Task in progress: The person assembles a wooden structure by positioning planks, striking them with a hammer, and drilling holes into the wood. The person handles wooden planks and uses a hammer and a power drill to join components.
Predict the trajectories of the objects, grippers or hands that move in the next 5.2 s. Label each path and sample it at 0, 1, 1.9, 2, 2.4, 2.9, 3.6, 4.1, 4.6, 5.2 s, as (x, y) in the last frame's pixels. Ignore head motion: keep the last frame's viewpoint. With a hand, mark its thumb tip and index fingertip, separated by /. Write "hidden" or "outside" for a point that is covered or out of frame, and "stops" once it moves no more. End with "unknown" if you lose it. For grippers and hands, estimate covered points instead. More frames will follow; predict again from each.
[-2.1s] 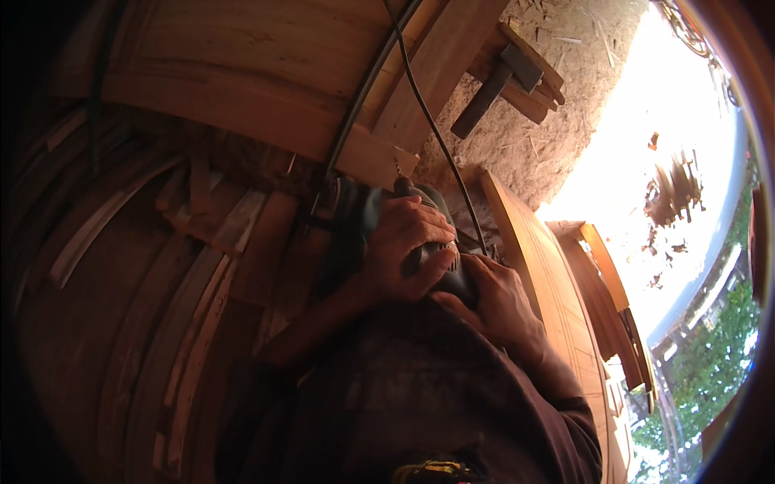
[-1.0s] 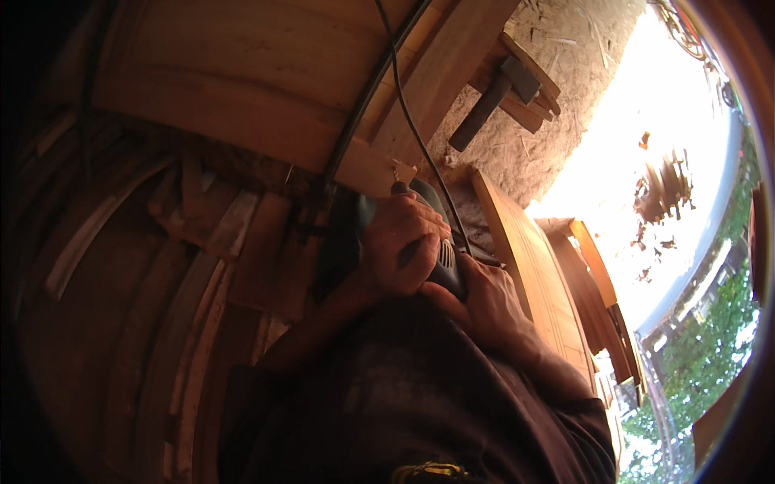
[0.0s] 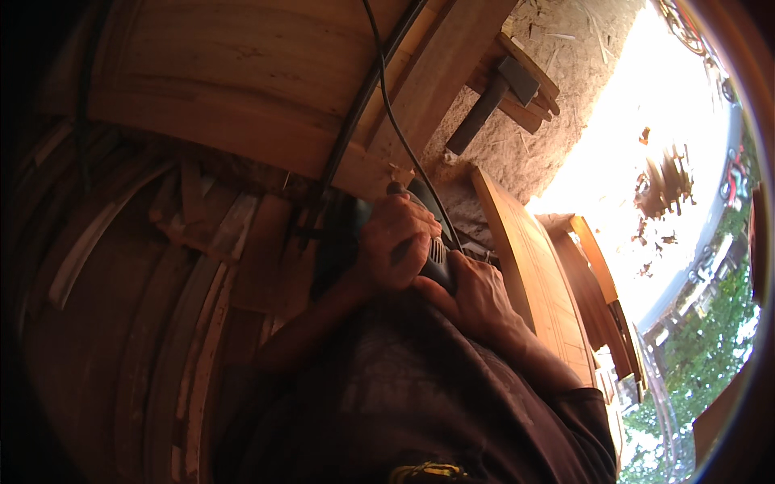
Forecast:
dark green corded power drill: (429, 248) (423, 251) (411, 259) (412, 259) (412, 260) (410, 257) (402, 252) (399, 243) (391, 207) (440, 279)
left hand: (422, 236)/(433, 231) (409, 242)/(421, 242) (395, 252)/(412, 247) (396, 252)/(412, 248) (396, 253)/(411, 249) (400, 245)/(410, 247) (387, 240)/(402, 242) (385, 227)/(399, 232) (381, 196)/(393, 204) (409, 241)/(428, 232)
right hand: (416, 283)/(453, 275) (414, 298)/(452, 274) (399, 311)/(444, 287) (398, 311)/(444, 288) (397, 312)/(442, 289) (394, 307)/(440, 287) (385, 298)/(429, 289) (382, 286)/(427, 278) (379, 247)/(420, 246) (429, 314)/(460, 284)

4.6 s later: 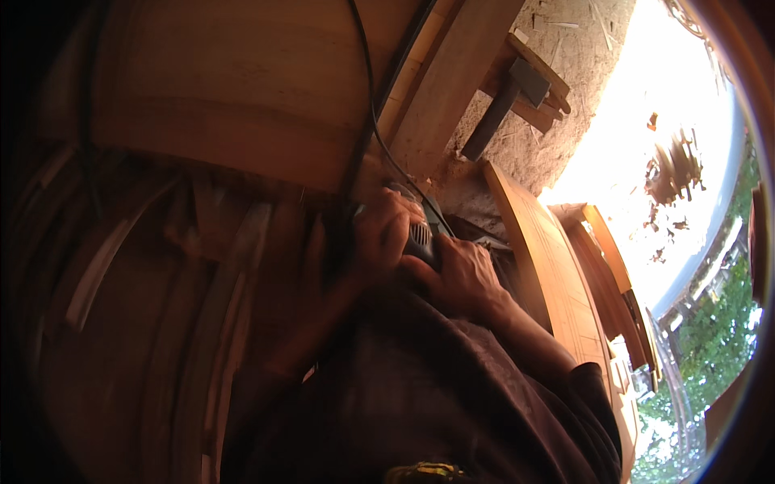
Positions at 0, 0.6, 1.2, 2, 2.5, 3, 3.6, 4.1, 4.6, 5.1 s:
dark green corded power drill: (413, 230) (465, 303) (667, 268) (702, 189) (695, 105) (684, 67) hidden hidden hidden hidden
left hand: (403, 220)/(415, 227) (437, 274)/(454, 262) (368, 128)/(332, 115) (326, 133)/(298, 128) (415, 84)/(386, 85) unknown
right hand: (403, 269)/(442, 264) (455, 335)/(483, 302) (656, 310)/(632, 266) (695, 218)/(679, 194) (703, 139)/(684, 125) (695, 93)/(675, 86) unknown

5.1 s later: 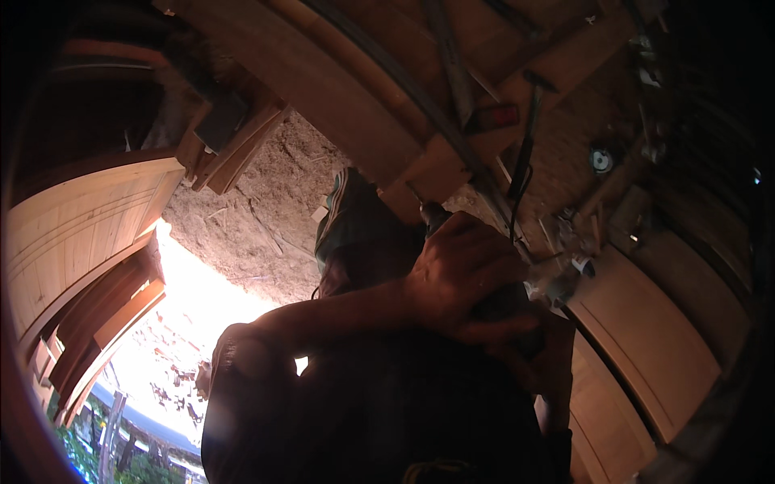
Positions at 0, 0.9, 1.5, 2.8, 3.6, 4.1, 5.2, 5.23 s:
dark green corded power drill: (490, 286) (482, 284) (486, 285) (471, 278) (468, 275) (465, 272) (516, 278) (517, 277)
left hand: (521, 324)/(522, 269) (512, 317)/(515, 266) (512, 317)/(519, 267) (496, 312)/(499, 261) (492, 305)/(492, 257) (483, 296)/(484, 249) (550, 303)/(548, 268) (550, 297)/(547, 265)
right hand: (481, 353)/(508, 310) (471, 366)/(507, 308) (471, 368)/(506, 310) (478, 341)/(497, 329) (473, 335)/(489, 322) (466, 323)/(486, 316) (534, 335)/(520, 331) (538, 330)/(521, 329)

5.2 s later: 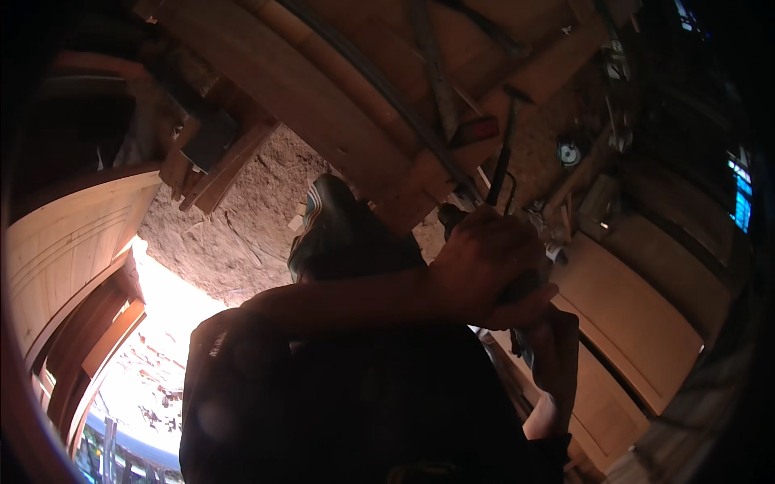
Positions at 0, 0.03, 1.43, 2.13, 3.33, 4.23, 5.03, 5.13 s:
dark green corded power drill: (506, 276) (506, 274) (499, 257) (486, 262) (496, 258) (632, 345) (607, 266) (608, 254)
left hand: (538, 295)/(534, 267) (537, 290)/(533, 264) (527, 275)/(524, 245) (515, 281)/(510, 246) (503, 238)/(504, 216) (526, 248)/(531, 242) (513, 218)/(514, 205) (518, 213)/(518, 198)
right hand: (525, 322)/(510, 320) (528, 318)/(511, 318) (518, 304)/(511, 297) (494, 320)/(502, 300) (481, 299)/(494, 280) (620, 371)/(614, 347) (606, 278)/(596, 275) (605, 268)/(596, 264)

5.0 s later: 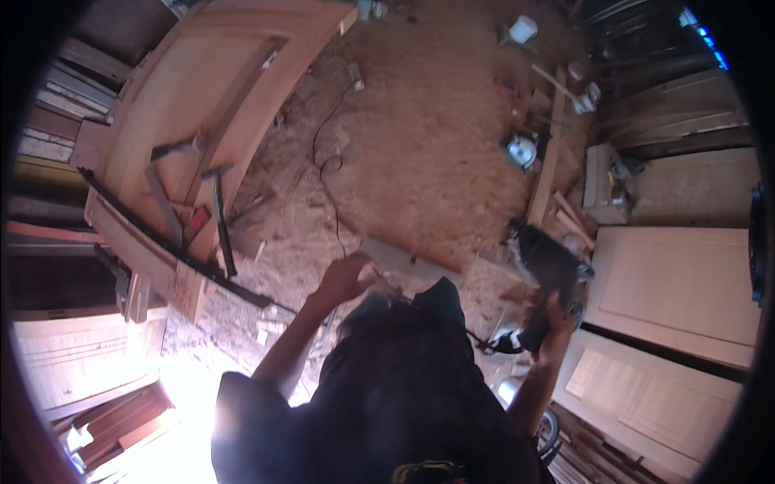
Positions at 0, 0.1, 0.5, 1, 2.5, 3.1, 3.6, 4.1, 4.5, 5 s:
dark green corded power drill: (549, 266) (544, 247) (511, 136) (483, 58) outside outside outside outside outside outside
left hand: (370, 278)/(366, 262) (375, 269)/(370, 252) (311, 147)/(296, 135) (249, 115)/(223, 114) (340, 157)/(338, 167) outside outside outside outside outside
right hand: (551, 289)/(538, 293) (545, 272)/(535, 274) (513, 154)/(506, 164) (490, 73)/(488, 84) outside outside outside outside outside outside

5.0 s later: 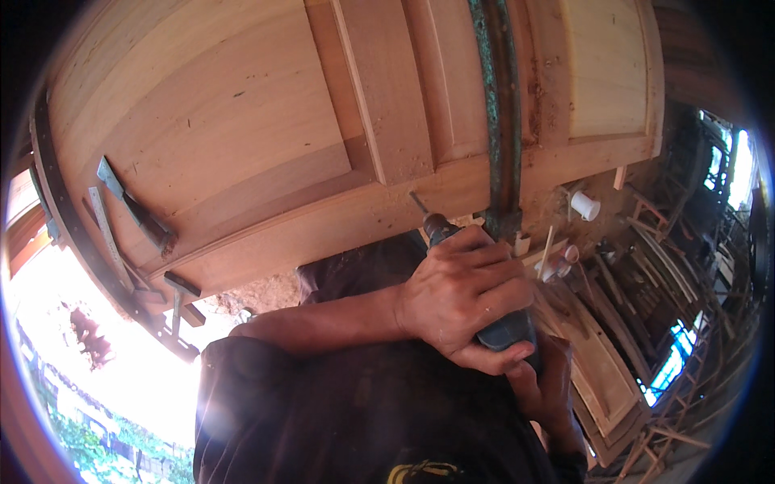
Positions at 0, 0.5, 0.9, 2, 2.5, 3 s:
dark green corded power drill: (488, 300) (481, 293) (476, 289) (490, 277) (488, 269) (496, 270)
left hand: (516, 347)/(515, 297) (508, 339)/(510, 291) (502, 328)/(507, 284) (522, 325)/(519, 273) (508, 300)/(505, 262) (519, 294)/(507, 257)
right hand: (502, 361)/(511, 337) (494, 355)/(506, 336) (492, 346)/(504, 327) (512, 337)/(509, 308) (504, 313)/(504, 302) (516, 309)/(508, 309)

